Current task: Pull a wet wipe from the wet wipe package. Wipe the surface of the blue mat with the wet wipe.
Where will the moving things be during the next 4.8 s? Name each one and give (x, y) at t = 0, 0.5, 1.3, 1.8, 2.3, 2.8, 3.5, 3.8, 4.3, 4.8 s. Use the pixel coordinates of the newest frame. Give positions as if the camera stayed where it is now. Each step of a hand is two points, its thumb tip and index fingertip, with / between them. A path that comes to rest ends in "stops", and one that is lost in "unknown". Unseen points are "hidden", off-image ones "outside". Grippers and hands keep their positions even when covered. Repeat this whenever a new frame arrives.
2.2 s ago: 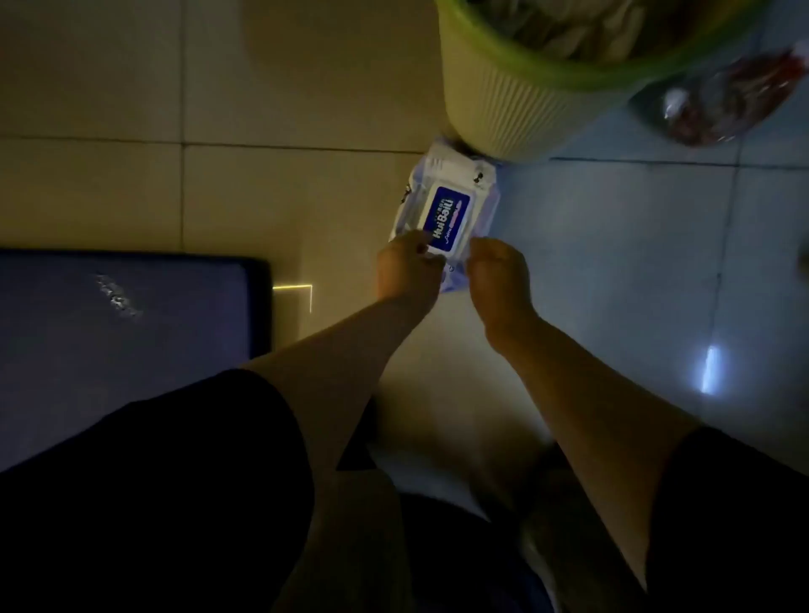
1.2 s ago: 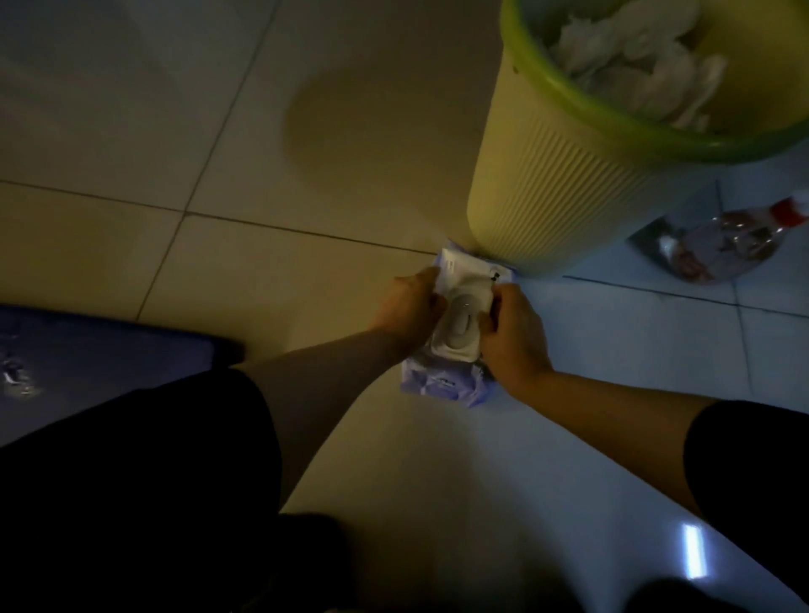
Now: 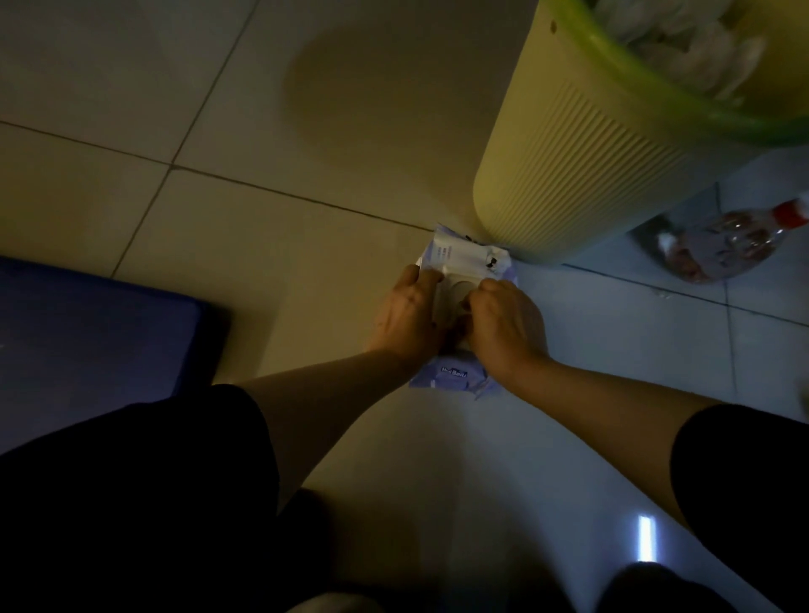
white wet wipe: hidden hidden hidden (462, 295) (523, 293) (497, 276) (461, 251) (275, 269) (157, 363) outside
purple and white wet wipe package: (460, 312) (460, 311) (462, 312) (463, 311) (467, 310) (466, 312) (468, 296) stops
blue mat: (82, 341) (82, 341) (82, 341) (82, 341) (82, 341) (82, 341) (82, 341) (82, 341) (82, 341) outside
left hand: (457, 325)/(438, 280) (458, 332)/(440, 274) (453, 330)/(441, 288) (466, 325)/(442, 275) (469, 329)/(440, 268) (465, 268)/(442, 236) (445, 275)/(448, 273) (243, 255)/(255, 256) (177, 399)/(112, 320) outside
right hand: (475, 299)/(475, 301) (480, 295)/(483, 299) (477, 341)/(475, 326) (469, 280)/(479, 294) (539, 267)/(521, 265) (478, 306)/(464, 304) (464, 255)/(455, 236) (276, 260)/(268, 258) (179, 337)/(147, 342) outside

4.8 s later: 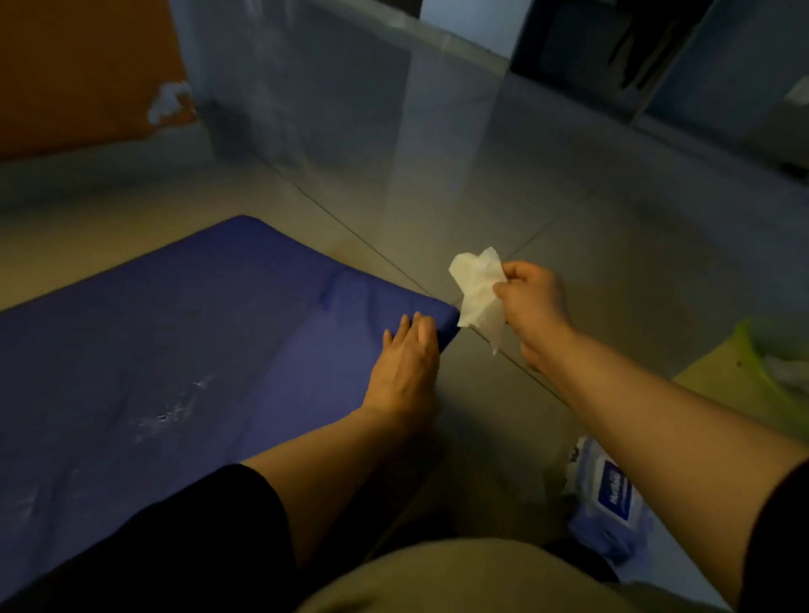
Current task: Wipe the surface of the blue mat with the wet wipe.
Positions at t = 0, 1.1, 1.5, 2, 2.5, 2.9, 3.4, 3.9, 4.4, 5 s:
white wet wipe: (479, 291) (414, 330) (377, 370) (400, 378) (398, 398) (392, 382) (365, 373) (347, 347) (337, 333) (335, 314)
blue mat: (171, 392) (203, 358) (189, 365) stops
left hand: (428, 372)/(433, 323) (400, 341)/(413, 320) (405, 394)/(413, 360) (338, 450)/(360, 372) (335, 453)/(358, 377) (325, 439)/(339, 364) (314, 389)/(305, 330) (309, 394)/(287, 327) (308, 391)/(288, 326) (305, 384)/(290, 324)
right hand: (499, 285)/(483, 274) (435, 330)/(426, 341) (408, 353)/(403, 345) (378, 393)/(392, 371) (386, 427)/(398, 391) (378, 407)/(395, 372) (348, 396)/(367, 368) (333, 363)/(351, 339) (317, 351)/(341, 325) (312, 321)/(341, 304)

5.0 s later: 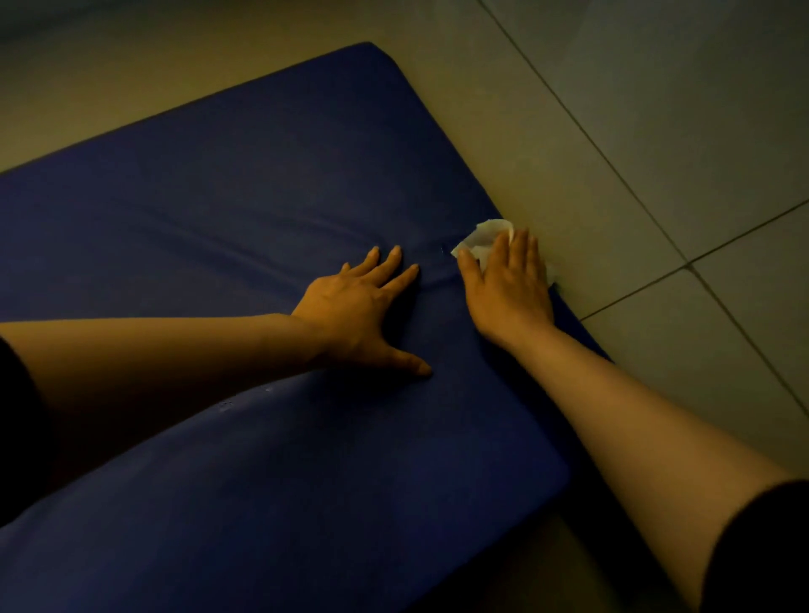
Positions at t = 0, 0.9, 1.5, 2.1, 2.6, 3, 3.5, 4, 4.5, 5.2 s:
white wet wipe: (497, 249) (480, 212) (434, 230) (440, 209) (425, 166) (413, 170) (400, 152) (384, 111) (359, 53) (325, 51)
left hand: (430, 367)/(424, 254) (403, 322)/(384, 223) (403, 317)/(386, 219) (383, 279)/(376, 182) (382, 285)/(364, 178) (381, 278)/(359, 172) (382, 276)/(357, 170) (323, 134)/(309, 104) (317, 135)/(304, 107) (312, 139)/(302, 112)
right hand: (460, 257)/(510, 232) (445, 222)/(492, 200) (393, 269)/(433, 218) (409, 239)/(448, 194) (397, 182)/(435, 149) (390, 203)/(419, 157) (378, 172)/(405, 135) (357, 127)/(393, 94) (334, 73)/(369, 47) (304, 76)/(330, 49)

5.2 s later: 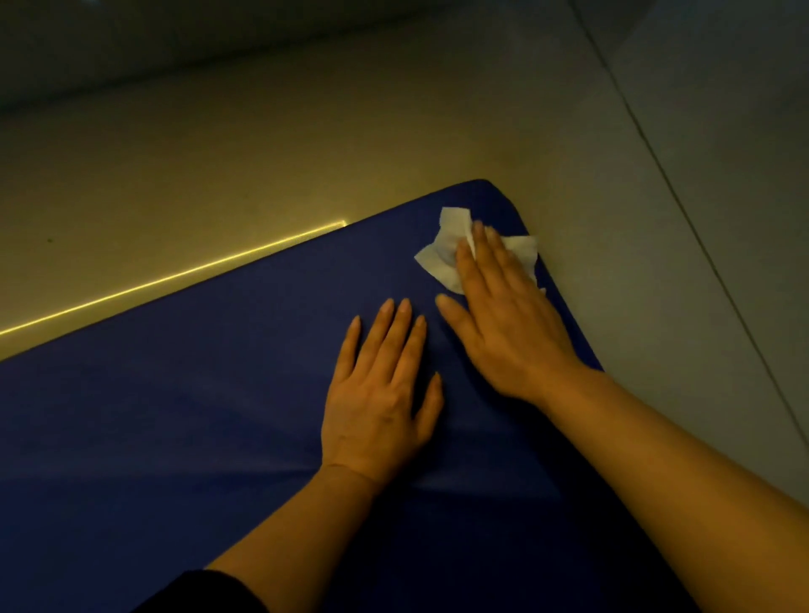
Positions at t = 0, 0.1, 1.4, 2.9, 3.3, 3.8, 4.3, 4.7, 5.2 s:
white wet wipe: (466, 250) (463, 219) (424, 214) (457, 347) (488, 381) (509, 420) (525, 501) (558, 516) (547, 559)
left hand: (432, 367)/(414, 313) (432, 367)/(414, 313) (423, 359)/(373, 305) (397, 353)/(366, 299) (448, 508)/(383, 413) (453, 521)/(383, 415) stops
right hand: (439, 297)/(464, 230) (436, 249)/(466, 192) (405, 240)/(425, 190) (425, 388)/(443, 321) (442, 415)/(474, 348) (449, 457)/(491, 384) (463, 551)/(499, 462) (490, 555)/(532, 475) (496, 603)/(522, 517)

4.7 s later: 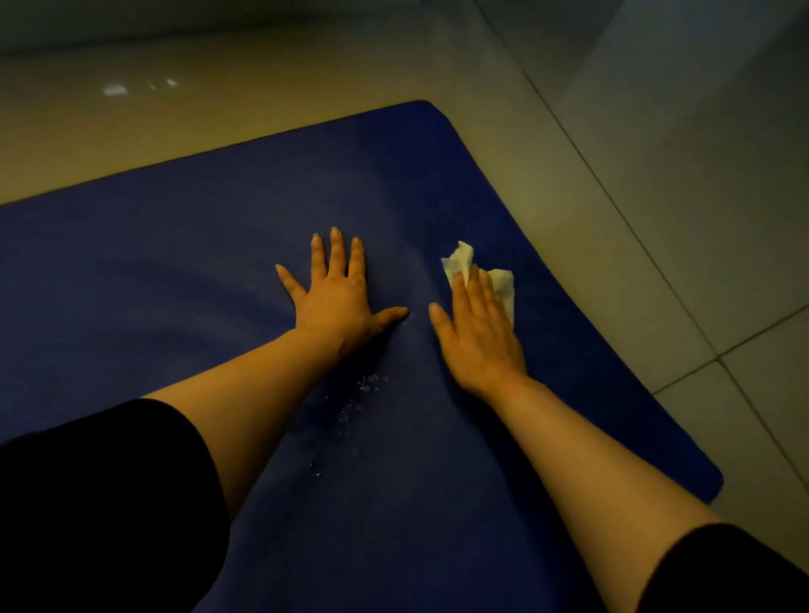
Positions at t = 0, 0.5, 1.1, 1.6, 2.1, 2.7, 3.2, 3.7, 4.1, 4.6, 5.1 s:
white wet wipe: (475, 278) (468, 299) (478, 353) (488, 370) (512, 410) (560, 468) (582, 493) (582, 492) (581, 549) (590, 575) (531, 603)
left hand: (407, 307)/(354, 232) (407, 309)/(354, 233) (407, 309)/(354, 235) (441, 367)/(419, 283) (463, 469)/(436, 351) (458, 468)/(436, 355) (457, 467)/(435, 356) (464, 473)/(478, 429) outside/(499, 504) (478, 611)/(491, 498) outside/(501, 504)
right hand: (430, 307)/(459, 262) (434, 332)/(451, 282) (442, 399)/(460, 335) (452, 423)/(468, 354) (481, 466)/(495, 393) (520, 539)/(536, 450) (539, 566)/(551, 470) (541, 561)/(553, 476) outside/(542, 510) outside/(552, 552) outside/(495, 601)

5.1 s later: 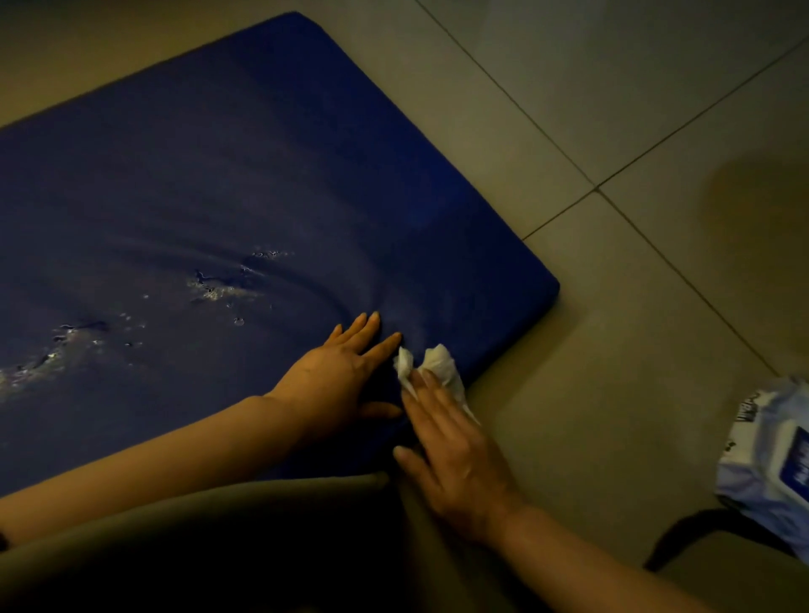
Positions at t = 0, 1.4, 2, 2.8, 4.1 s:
white wet wipe: (429, 373) (402, 346) (370, 304) (348, 276) (331, 298)
left hand: (404, 402)/(404, 320) (389, 382)/(333, 292) (329, 359)/(332, 319) (334, 332)/(307, 280) (273, 399)/(291, 346)
right hand: (398, 438)/(406, 385) (389, 390)/(385, 353) (346, 347)/(351, 299) (330, 316)/(337, 274) (306, 333)/(308, 281)

